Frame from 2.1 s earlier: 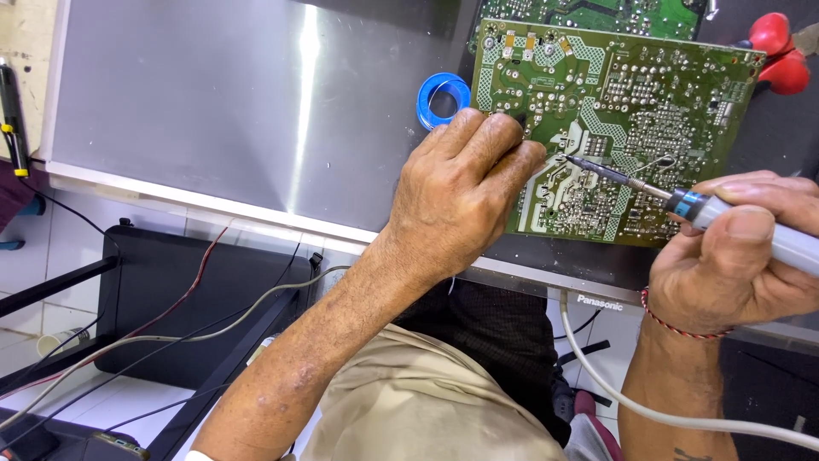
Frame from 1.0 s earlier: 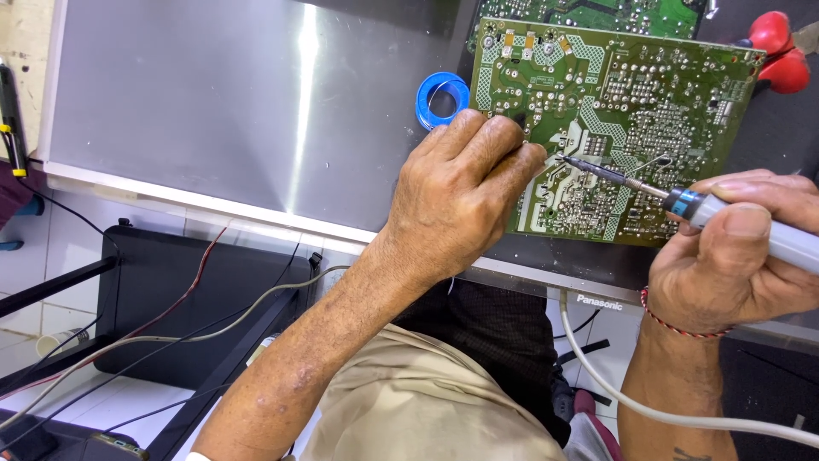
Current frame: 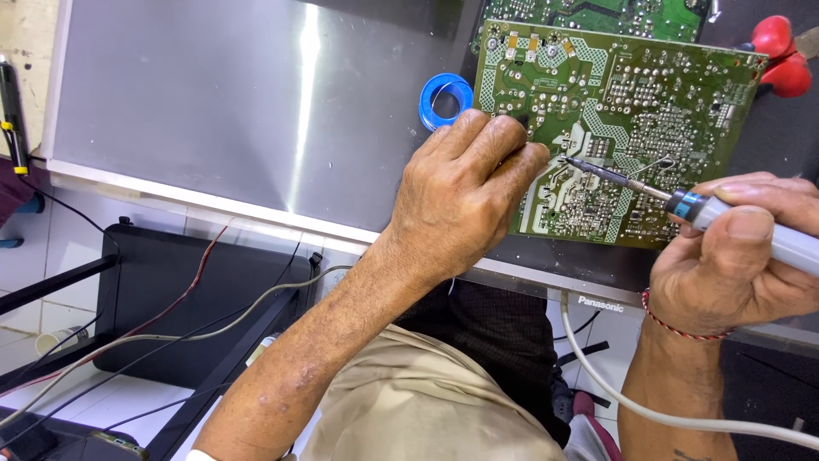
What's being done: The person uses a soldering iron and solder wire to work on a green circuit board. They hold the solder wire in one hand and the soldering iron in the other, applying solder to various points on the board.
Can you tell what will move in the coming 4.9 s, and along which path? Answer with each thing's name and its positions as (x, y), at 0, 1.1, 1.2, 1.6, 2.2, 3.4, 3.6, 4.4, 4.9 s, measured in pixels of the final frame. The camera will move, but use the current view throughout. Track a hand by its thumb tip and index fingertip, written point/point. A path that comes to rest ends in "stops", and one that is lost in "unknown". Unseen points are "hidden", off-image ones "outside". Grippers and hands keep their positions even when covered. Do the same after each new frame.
thin silver solder wire: (554, 160) (551, 160) (550, 158) (539, 151) (546, 152) (553, 150) stops
left hand: (531, 139)/(535, 156) (541, 146)/(532, 155) (549, 149)/(533, 155) (523, 150)/(522, 144) (537, 138)/(529, 143) (544, 140)/(534, 144) (541, 138)/(534, 148) (544, 144)/(534, 154) (544, 147)/(536, 156)

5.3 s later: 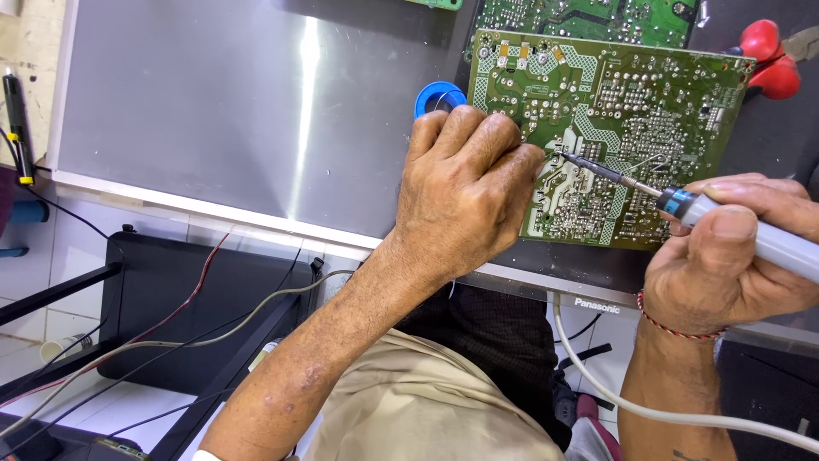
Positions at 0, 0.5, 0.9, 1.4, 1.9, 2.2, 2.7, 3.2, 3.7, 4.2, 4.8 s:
soldering iron with grey handle: (677, 202) (673, 201) (674, 201) (676, 201) (676, 199) (677, 200) (679, 200) (700, 203) (714, 194) (733, 165) (722, 169)
thin silver solder wire: (549, 156) (549, 156) (546, 150) (543, 149) (545, 149) (530, 139) (535, 143) (526, 126) (478, 138) (523, 154) (562, 139)
left hand: (540, 152)/(528, 161) (536, 152)/(530, 163) (538, 147)/(529, 157) (533, 144)/(529, 147) (540, 148)/(527, 145) (509, 150)/(519, 136) (521, 137)/(521, 139) (512, 142)/(503, 128) (458, 139)/(455, 122) (505, 160)/(510, 136) (537, 135)/(544, 126)
right hand: (734, 212)/(728, 207) (725, 213)/(724, 203) (728, 212)/(724, 204) (733, 210)/(728, 203) (736, 210)/(727, 203) (732, 210)/(728, 200) (736, 210)/(728, 203) (768, 215)/(743, 207) (792, 197)/(754, 187) (797, 157)/(768, 148) (782, 159)/(766, 152)

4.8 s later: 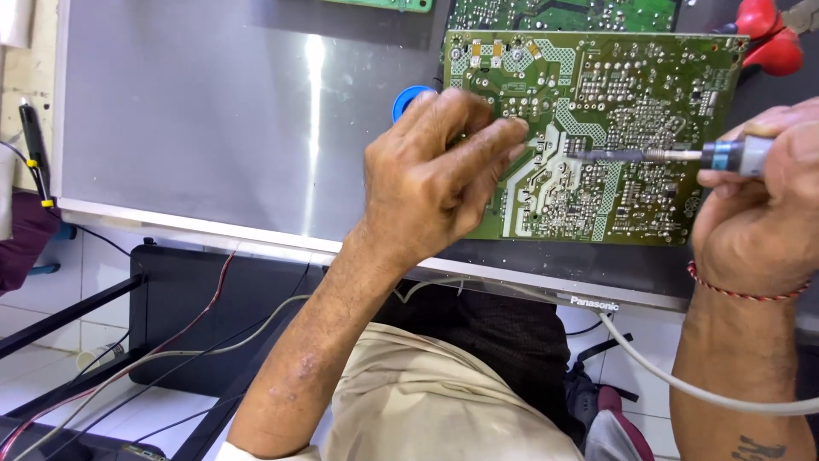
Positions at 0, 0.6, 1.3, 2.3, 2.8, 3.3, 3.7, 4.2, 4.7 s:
soldering iron with grey handle: (720, 156) (707, 169) (699, 170) stops
thin silver solder wire: (536, 141) (546, 168) (546, 169) stops
left hand: (511, 138)/(517, 129) (529, 157)/(525, 166) (533, 152)/(524, 169) (544, 173)/(527, 178) (542, 168)/(527, 177) (543, 175)/(534, 173) (548, 173)/(534, 175) (546, 171)/(531, 177) (549, 170)/(529, 178)
right hand: (783, 143)/(767, 135) (766, 152)/(747, 160) (763, 152)/(742, 158) (759, 149)/(741, 153) (770, 151)/(750, 157) (759, 148)/(742, 157) (760, 148)/(746, 159) stops

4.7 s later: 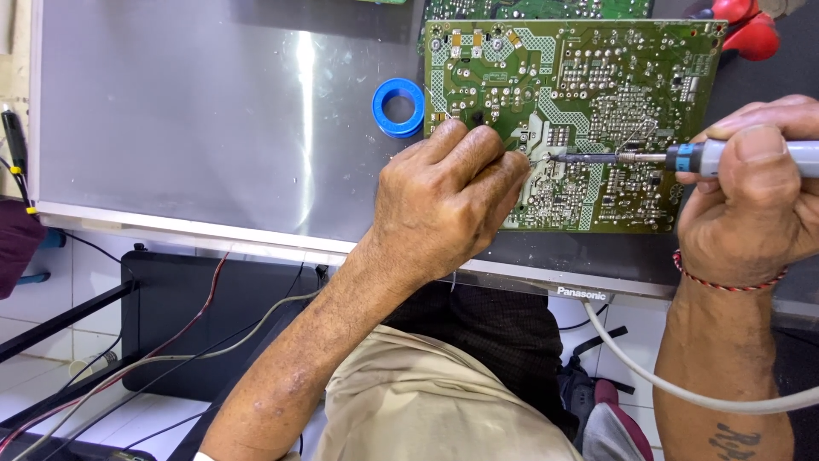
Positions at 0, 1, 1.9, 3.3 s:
soldering iron with grey handle: (683, 158) (682, 158) (714, 221) (667, 226)
thin silver solder wire: (536, 160) (535, 158) (393, 187) (508, 186)
left hand: (534, 157)/(514, 167) (534, 160)/(519, 162) (378, 201)/(376, 194) (491, 178)/(490, 192)
right hand: (748, 135)/(727, 140) (746, 136)/(728, 141) (768, 219)/(749, 209) (722, 228)/(707, 238)

